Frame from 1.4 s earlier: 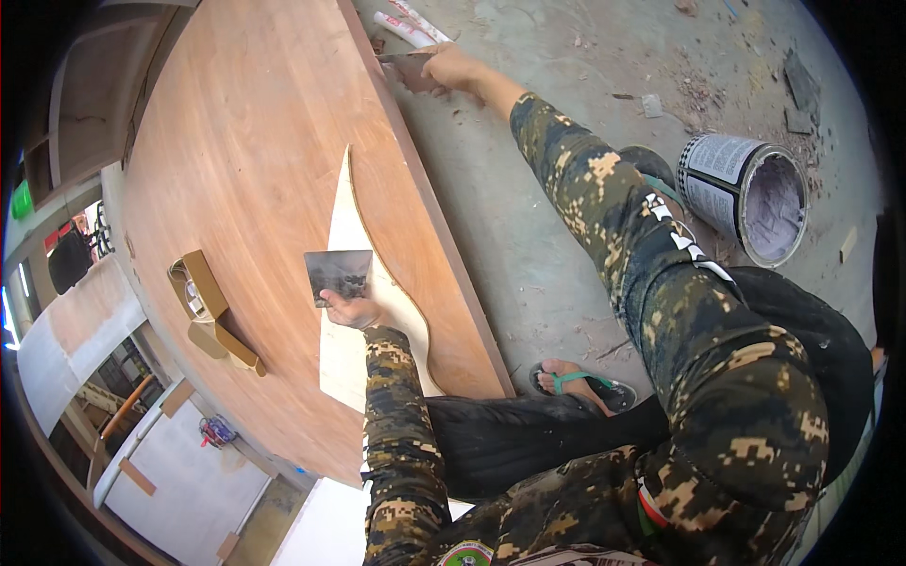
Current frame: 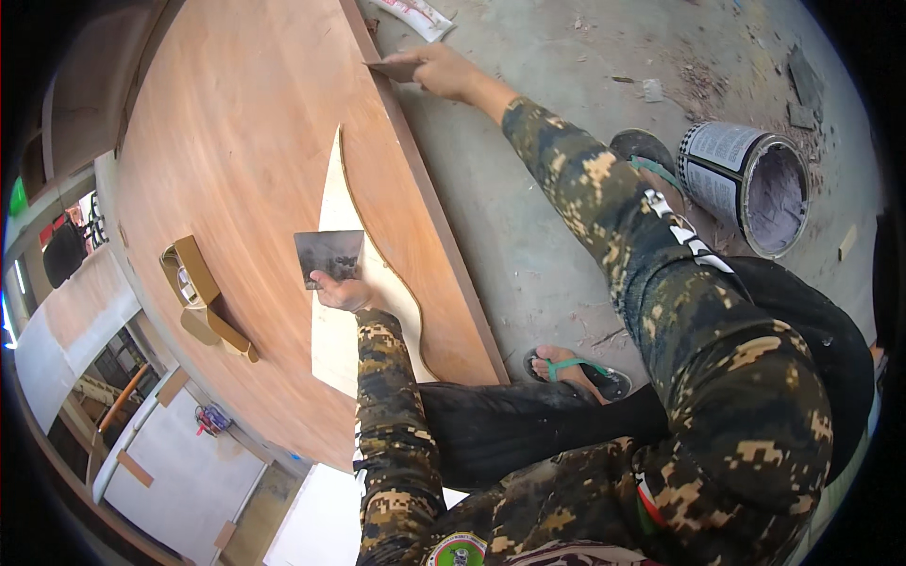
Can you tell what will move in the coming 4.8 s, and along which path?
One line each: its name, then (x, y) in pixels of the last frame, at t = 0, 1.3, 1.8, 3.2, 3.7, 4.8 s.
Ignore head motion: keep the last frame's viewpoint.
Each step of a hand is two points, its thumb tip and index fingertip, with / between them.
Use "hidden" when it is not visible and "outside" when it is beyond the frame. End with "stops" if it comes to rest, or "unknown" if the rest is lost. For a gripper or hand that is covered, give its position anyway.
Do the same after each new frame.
dark-stained steel scraper blade: (328, 256) (320, 261) (322, 258) (324, 254) (314, 262) (301, 239)
steel scraper blade with pinkish filler: (392, 68) (397, 107) (418, 145) (433, 147) (422, 116) (421, 148)
left hand: (309, 273)/(323, 259) (299, 281)/(315, 264) (302, 273)/(315, 258) (305, 269)/(308, 257) (297, 275)/(305, 260) (281, 253)/(291, 239)
right hand: (420, 73)/(386, 60) (421, 113)/(386, 97) (447, 156)/(418, 136) (459, 166)/(433, 142) (448, 136)/(413, 108) (454, 171)/(407, 144)

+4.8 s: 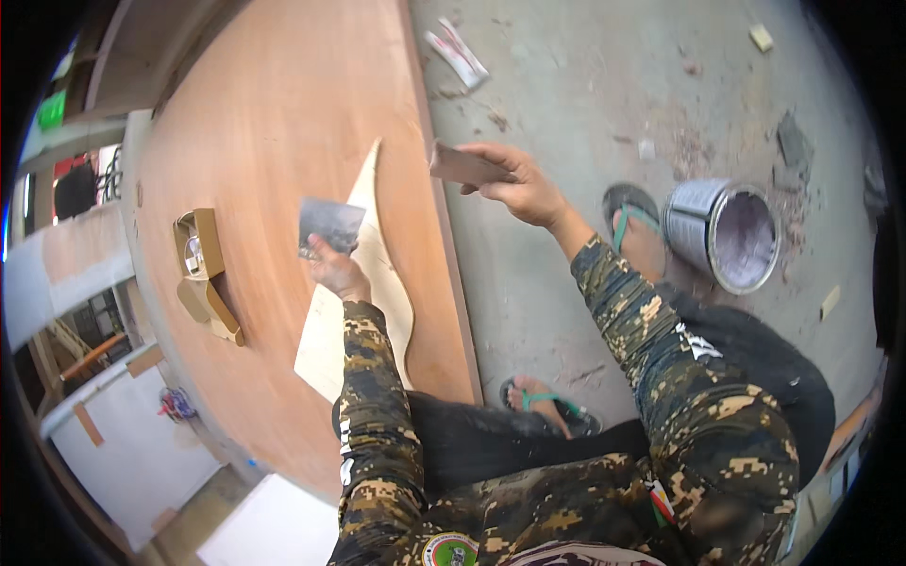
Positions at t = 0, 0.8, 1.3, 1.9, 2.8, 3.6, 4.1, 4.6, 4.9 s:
dark-stained steel scraper blade: (330, 228) (273, 183) (274, 184) (337, 140) (302, 113) (346, 154) (347, 154) (348, 151) (355, 150)
steel scraper blade with pinkish filler: (464, 166) (369, 121) (478, 39) outside (435, 39) (426, 12) (428, 61) (431, 49) (425, 34)
left hand: (309, 233)/(320, 226) (250, 208)/(249, 178) (252, 210)/(248, 189) (310, 147)/(317, 138) (277, 117)/(286, 107) (325, 156)/(336, 144) (325, 157)/(337, 146) (325, 152)/(336, 142) (335, 149)/(345, 139)
right hand: (487, 191)/(454, 159) (400, 132)/(369, 129) (469, 35)/(468, 29) (516, 3)/outside (454, 57)/(421, 49) (431, 17)/(418, 8) (446, 73)/(425, 53) (445, 63)/(429, 40) (446, 41)/(421, 28)

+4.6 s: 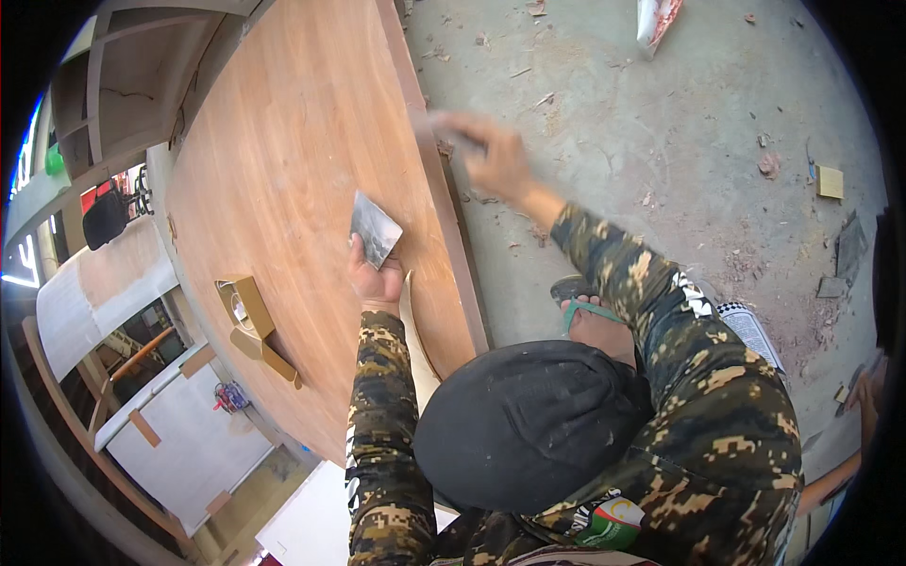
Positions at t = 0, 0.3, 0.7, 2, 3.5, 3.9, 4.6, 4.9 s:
dark-stained steel scraper blade: (375, 229) (383, 227) (377, 227) (382, 218) (333, 102) (360, 114) (370, 116) (368, 117)
steel scraper blade with pinkish filler: (446, 129) (438, 89) (460, 152) (463, 201) (451, 23) outside outside (422, 38)
left hand: (353, 236)/(362, 219) (362, 231)/(370, 214) (356, 231)/(364, 215) (356, 226)/(366, 210) (309, 112)/(326, 113) (318, 122)/(339, 117) (324, 126)/(347, 126) (323, 123)/(339, 123)
right hand: (465, 144)/(443, 119) (463, 98)/(432, 80) (484, 178)/(448, 163) (496, 205)/(457, 197) (470, 43)/(436, 16) outside outside (451, 45)/(415, 39)

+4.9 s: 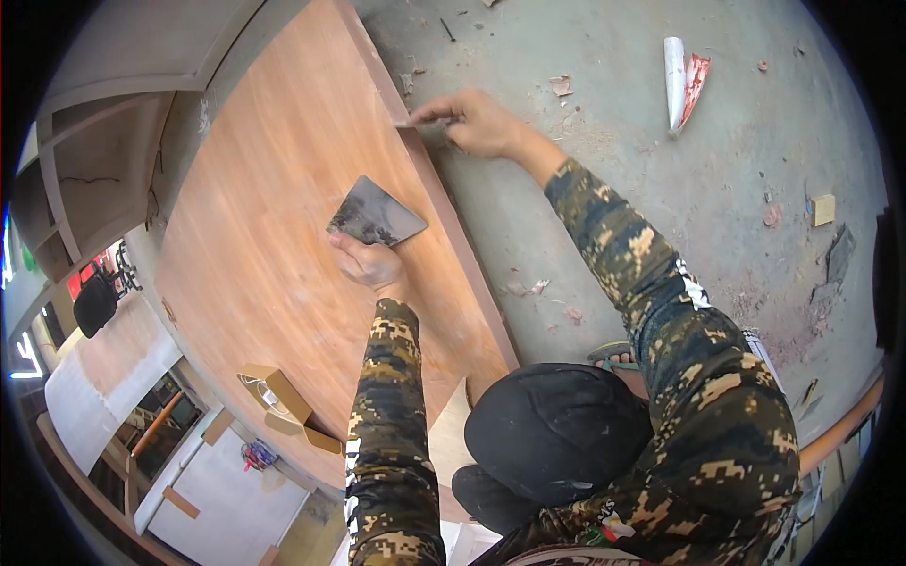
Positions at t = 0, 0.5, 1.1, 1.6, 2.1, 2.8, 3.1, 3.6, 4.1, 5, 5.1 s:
dark-stained steel scraper blade: (375, 215) (374, 217) (377, 212) (376, 213) (384, 205) (389, 212) (394, 215) (401, 216) (400, 215) (411, 206) (399, 215)
steel scraper blade with pinkish filler: (422, 123) (435, 180) (443, 150) (445, 188) (419, 81) (400, 24) outside (368, 8) (367, 9) outside (373, 7)
left hand: (331, 233)/(344, 222) (329, 233)/(341, 219) (330, 232)/(349, 218) (329, 232)/(350, 215) (337, 225)/(358, 213) (344, 228)/(365, 229) (350, 225)/(370, 232) (355, 224)/(371, 224) (357, 224)/(372, 225) (367, 214)/(382, 216) (357, 221)/(372, 226)
right hand: (456, 129)/(414, 124) (461, 178)/(425, 157) (477, 154)/(429, 148) (473, 204)/(441, 184) (454, 81)/(411, 68) (434, 40)/(398, 17) (394, 2)/outside outside (395, 10)/(362, 2) outside (387, 12)/(349, 3)

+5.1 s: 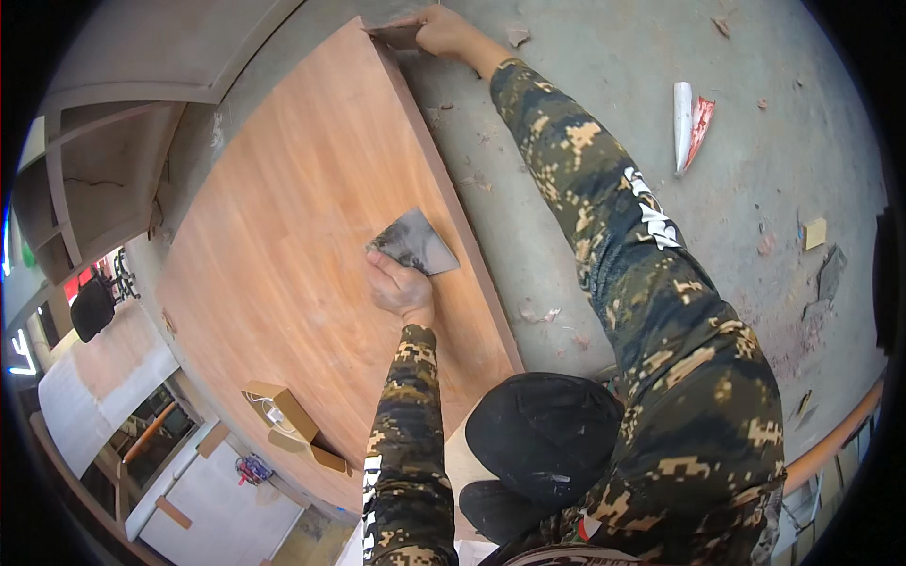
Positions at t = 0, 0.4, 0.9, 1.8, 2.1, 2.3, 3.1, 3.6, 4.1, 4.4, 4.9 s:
dark-stained steel scraper blade: (413, 243) (406, 244) (397, 251) (401, 247) (406, 244) (421, 234) (411, 242) (396, 240) (386, 277) (447, 362) (494, 410)
steel scraper blade with pinkish filler: (394, 34) (423, 94) (415, 61) (427, 97) (430, 136) (447, 40) (427, 101) (487, 154) (522, 233) (498, 333) (533, 421)
left hand: (373, 250)/(385, 253) (365, 251)/(377, 254) (356, 259)/(366, 260) (360, 255)/(373, 256) (363, 251)/(375, 254) (379, 238)/(391, 243) (370, 249)/(386, 255) (356, 254)/(373, 247) (363, 295)/(376, 274) (432, 378)/(427, 349) (481, 420)/(464, 401)
right hand: (407, 40)/(370, 28) (454, 98)/(407, 86) (434, 81)/(394, 65) (457, 111)/(417, 92) (455, 142)/(414, 122) (462, 50)/(425, 31) (463, 101)/(420, 98) (512, 170)/(471, 148) (589, 224)/(531, 185) (547, 340)/(514, 296) (559, 421)/(533, 424)

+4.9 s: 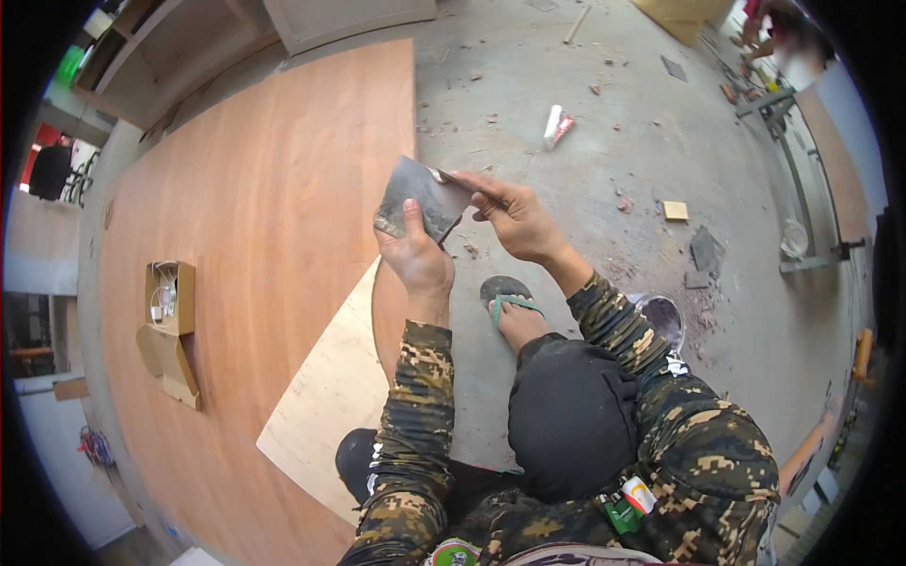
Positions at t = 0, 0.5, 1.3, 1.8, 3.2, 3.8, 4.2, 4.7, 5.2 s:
dark-stained steel scraper blade: (420, 201) (533, 282) (590, 264) (521, 240) hidden (662, 352) (738, 342) (731, 342) (709, 336)
steel scraper blade with pinkish filler: (456, 181) (611, 241) (601, 260) (535, 239) (628, 253) (661, 331) (743, 328) (734, 330) (745, 322)
green and yellow paint can: hidden hidden (710, 433) (687, 444) (673, 445) hidden hidden hidden hidden
left hand: (409, 200)/(398, 192) (515, 286)/(520, 263) (600, 271)/(597, 267) (517, 239)/(523, 232) (637, 229)/(640, 224) (664, 337)/(665, 317) (740, 332)/(745, 337) (732, 340)/(738, 330) (708, 340)/(710, 328)
right hand: (476, 200)/(457, 176) (619, 243)/(607, 219) (635, 301)/(625, 280) (662, 443)/(678, 445) (673, 443)/(664, 447) (676, 383)/(676, 385) (765, 324)/(752, 314) (736, 338)/(726, 324) (750, 325)/(743, 326)

